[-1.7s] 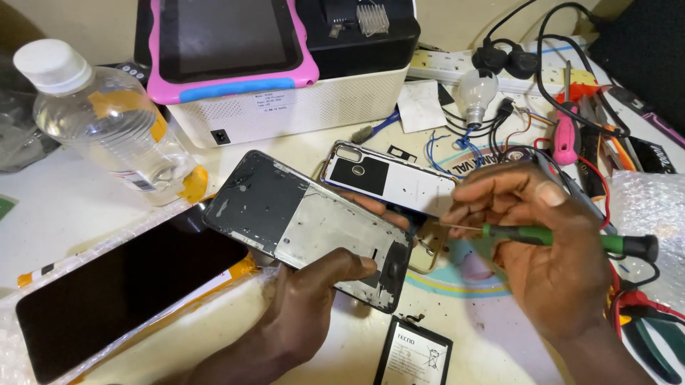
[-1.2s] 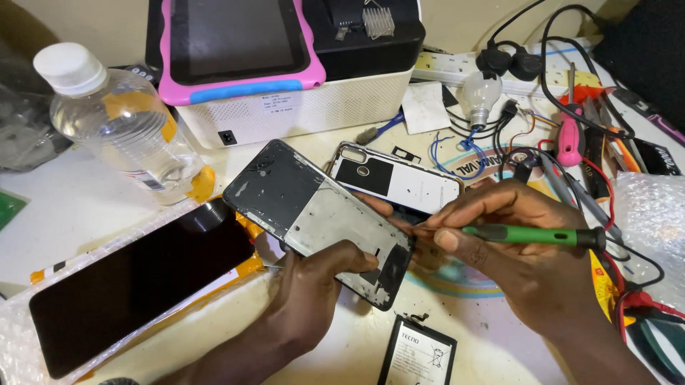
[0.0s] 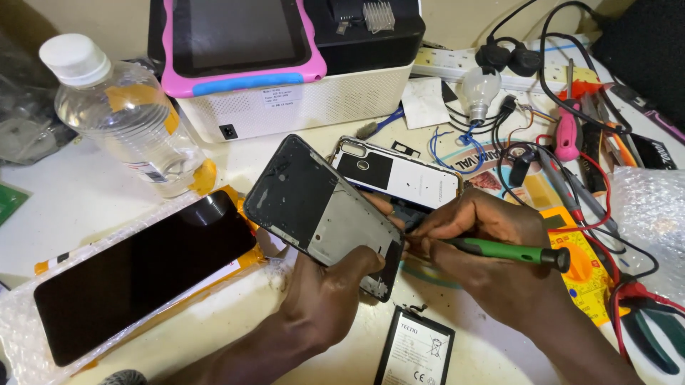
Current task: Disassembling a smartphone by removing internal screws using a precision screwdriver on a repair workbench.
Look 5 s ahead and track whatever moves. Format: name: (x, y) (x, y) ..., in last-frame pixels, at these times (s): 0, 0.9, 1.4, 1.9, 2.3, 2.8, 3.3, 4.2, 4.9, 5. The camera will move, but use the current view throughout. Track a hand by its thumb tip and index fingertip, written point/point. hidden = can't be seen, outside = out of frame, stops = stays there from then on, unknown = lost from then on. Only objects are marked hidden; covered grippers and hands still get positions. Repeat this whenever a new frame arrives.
black and silver smartphone chassis: (325, 216) (324, 216) (328, 220) (362, 241) (370, 244) (384, 252) (396, 261) (399, 234) (414, 256) (410, 257)
green precision screwdriver: (490, 248) (494, 244) (513, 254) (522, 225) (513, 235) (510, 255) (547, 232) (494, 172) (501, 159) (501, 159)
left hand: (369, 260)/(389, 220) (366, 258)/(388, 237) (368, 265)/(393, 213) (378, 285)/(429, 242) (381, 291)/(436, 258) (390, 290)/(428, 272) (402, 289)/(458, 276) (389, 212)/(390, 215) (412, 236)/(422, 215) (410, 235)/(422, 213)
right hand: (426, 247)/(442, 247) (428, 257)/(445, 253) (436, 266)/(452, 261) (457, 221)/(464, 212) (441, 221)/(444, 210) (431, 227)/(433, 177) (468, 191)/(465, 167) (489, 187)/(503, 166) (459, 198)/(459, 179) (455, 200)/(454, 180)

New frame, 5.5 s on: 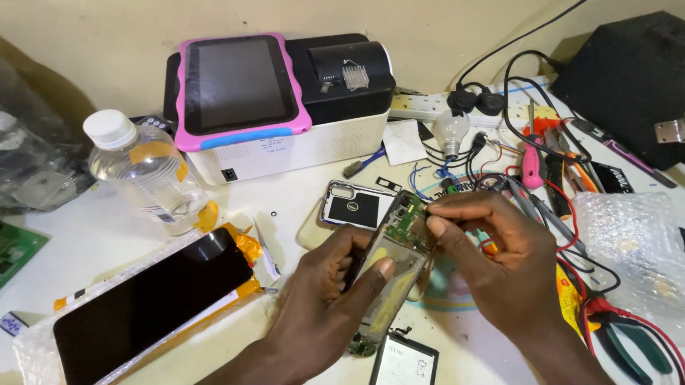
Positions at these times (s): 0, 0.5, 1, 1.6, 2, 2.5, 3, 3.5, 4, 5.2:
black and silver smartphone chassis: (391, 274) (379, 254) (368, 253) (367, 255) (369, 255) (365, 266) (367, 263) (384, 274) (364, 297) (312, 245)
left hand: (387, 259)/(395, 248) (382, 283)/(427, 237) (407, 271)/(418, 240) (397, 276)/(416, 246) (402, 275)/(417, 246) (401, 287)/(417, 257) (407, 293)/(425, 260) (404, 270)/(396, 208) (393, 265)/(391, 232) (279, 175)/(358, 208)
right hand: (432, 227)/(432, 210) (452, 231)/(443, 208) (445, 235)/(439, 223) (441, 244)/(434, 225) (453, 236)/(440, 227) (432, 250)/(440, 243) (444, 257)/(444, 242) (441, 236)/(441, 235) (418, 249)/(425, 245) (472, 202)/(471, 201)

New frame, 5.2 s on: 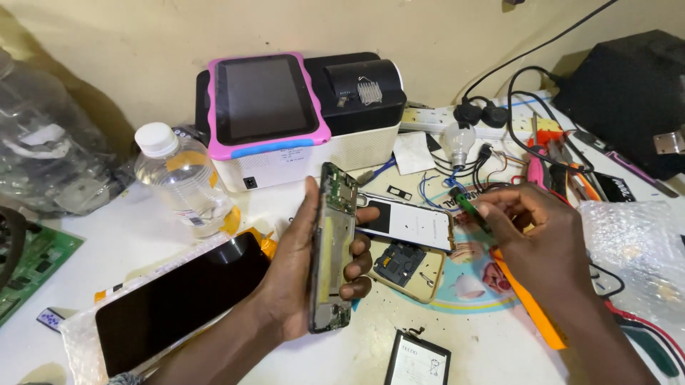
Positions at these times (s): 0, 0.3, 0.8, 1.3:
black and silver smartphone chassis: (335, 248) (357, 253) (366, 260) (353, 246)
left hand: (306, 183)/(376, 214) (363, 229)/(375, 204) (370, 233)/(391, 221) (315, 202)/(384, 218)
right hand: (483, 209)/(482, 208) (569, 181)/(560, 176) outside (514, 293)/(499, 273)

